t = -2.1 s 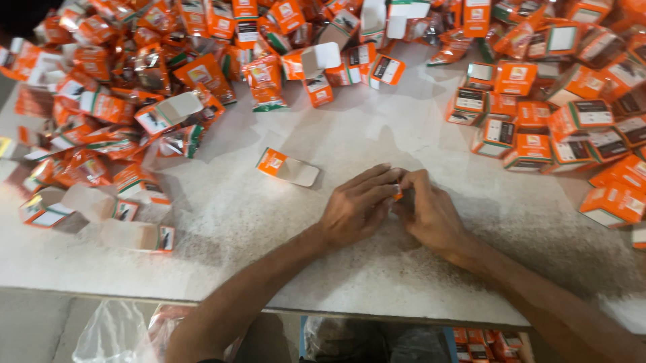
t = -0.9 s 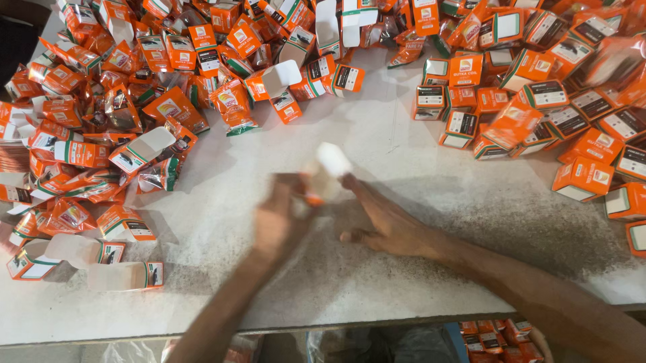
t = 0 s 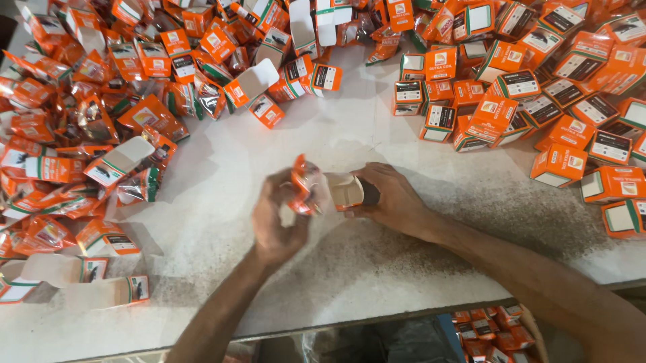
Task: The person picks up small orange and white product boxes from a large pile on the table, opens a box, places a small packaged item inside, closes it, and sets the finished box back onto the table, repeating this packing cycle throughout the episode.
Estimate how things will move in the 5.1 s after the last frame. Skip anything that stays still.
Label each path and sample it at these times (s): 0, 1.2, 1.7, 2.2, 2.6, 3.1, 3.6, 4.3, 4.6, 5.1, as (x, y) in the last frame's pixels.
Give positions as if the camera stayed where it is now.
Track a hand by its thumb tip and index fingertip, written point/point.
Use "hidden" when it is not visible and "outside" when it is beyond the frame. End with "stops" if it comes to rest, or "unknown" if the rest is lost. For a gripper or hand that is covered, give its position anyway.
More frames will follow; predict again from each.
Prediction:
orange and white product box: (353, 192) (345, 185) (352, 189) (356, 189) (433, 106) (470, 126) (525, 97) hidden hidden hidden
orange plastic item packet: (305, 187) (338, 187) hidden hidden hidden hidden hidden hidden hidden hidden
orange and white product box: (325, 78) (325, 78) (325, 78) (325, 78) (325, 78) (325, 78) (325, 78) (325, 78) (332, 84) (382, 171)
orange and white product box: (297, 72) (297, 72) (297, 72) (297, 72) (297, 72) (297, 72) (297, 72) (297, 72) (283, 87) (387, 102)
left hand: (313, 202)/(304, 188) (327, 183)/(339, 176) (344, 207)/(344, 179) (351, 212)/(342, 201) (330, 195)/(323, 170) (470, 172)/(430, 80) (544, 163)/(492, 88) (404, 153)/(409, 124) (339, 79)/(332, 67) (219, 95)/(192, 69)
right hand: (350, 216)/(351, 177) (353, 208)/(348, 179) (357, 205)/(365, 178) (355, 208)/(359, 175) (427, 144)/(437, 110) (580, 242)/outside (609, 195)/outside (515, 258)/(516, 214) (479, 179)/(504, 135) (386, 191)/(388, 159)

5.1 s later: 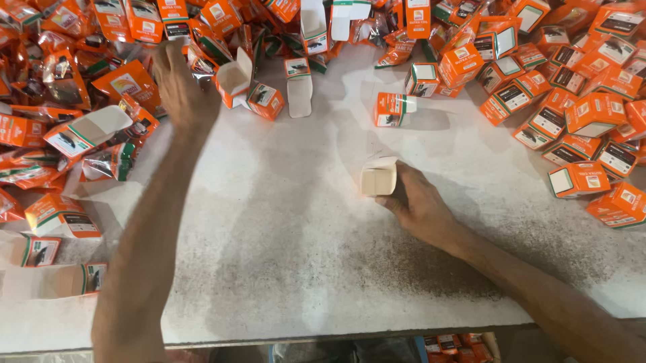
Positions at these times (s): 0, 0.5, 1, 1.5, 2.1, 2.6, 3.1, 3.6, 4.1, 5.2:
orange and white product box: (380, 179) (353, 199) (352, 200) (344, 195) (349, 197) (353, 204) (447, 161) (513, 142) stops
orange and white product box: (394, 110) (394, 110) (394, 110) (394, 110) (394, 110) (394, 110) (394, 110) (410, 166) (370, 193) (355, 193)
orange plastic item packet: (200, 67) (218, 98) (346, 201) hidden hidden hidden hidden hidden hidden hidden
orange plastic item packet: hidden hidden (222, 78) (222, 78) (222, 78) (222, 78) (222, 78) (222, 78) (255, 122) (357, 195)
left hand: (215, 72)/(188, 39) (225, 121)/(217, 103) (343, 211)/(345, 195) (340, 185)/(338, 183) (342, 190)/(349, 173) (351, 228)/(348, 206) (362, 178)/(363, 145) (342, 152)/(349, 127) (262, 129)/(245, 114) (354, 191)/(342, 171)
right hand: (379, 200)/(385, 167) (355, 220)/(363, 181) (360, 221)/(357, 183) (351, 220)/(350, 186) (354, 216)/(359, 196) (359, 218)/(361, 191) (419, 178)/(437, 142) (395, 183)/(410, 147) (369, 215)/(377, 168) (356, 222)/(372, 174)

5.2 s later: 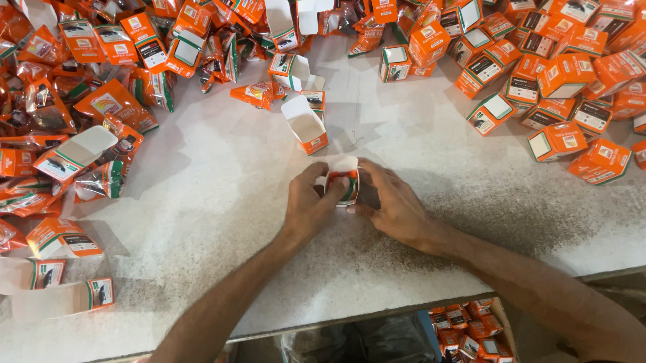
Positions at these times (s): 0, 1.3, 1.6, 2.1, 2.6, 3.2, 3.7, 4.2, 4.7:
orange and white product box: (343, 184) (351, 194) (353, 197) (434, 104) (451, 85) stops
orange and white product box: (305, 125) (305, 125) (305, 125) (308, 125) (361, 171) (376, 183) (358, 174) (353, 178) (351, 184)
orange and white product box: (314, 102) (314, 102) (314, 102) (314, 102) (295, 105) (311, 123) stops
orange plastic item packet: (255, 95) (255, 95) (255, 95) (255, 95) (261, 87) (342, 195) (358, 183) (347, 181) (344, 182)
left hand: (342, 182)/(329, 164) (343, 212)/(343, 201) (346, 205)/(348, 194) (307, 137)/(281, 113) (269, 85)/(262, 76) (344, 196)/(331, 203) (351, 188)/(354, 173) (356, 178)/(349, 164) (348, 169)/(337, 160)
right hand: (348, 212)/(358, 164) (357, 211)/(353, 194) (354, 210)/(357, 193) (391, 167)/(406, 119) (360, 194)/(371, 151) (363, 203)/(363, 173) (356, 204)/(361, 167) stops

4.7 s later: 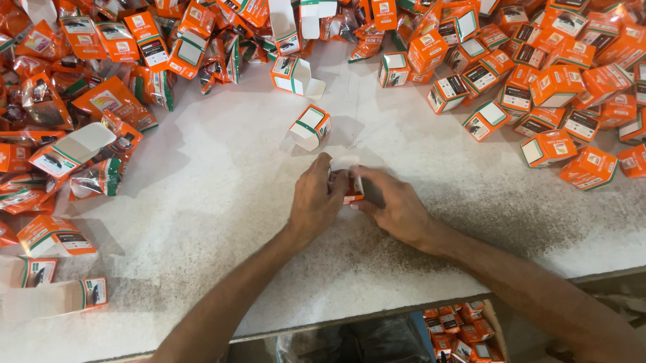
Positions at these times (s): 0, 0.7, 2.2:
orange and white product box: (348, 187) (353, 188) (435, 113)
orange and white product box: (310, 126) (310, 126) (322, 177)
left hand: (346, 172)/(335, 164) (345, 183)/(350, 166) (315, 124)/(323, 114)
right hand: (355, 206)/(355, 170) (357, 205)/(359, 175) (368, 194)/(361, 145)

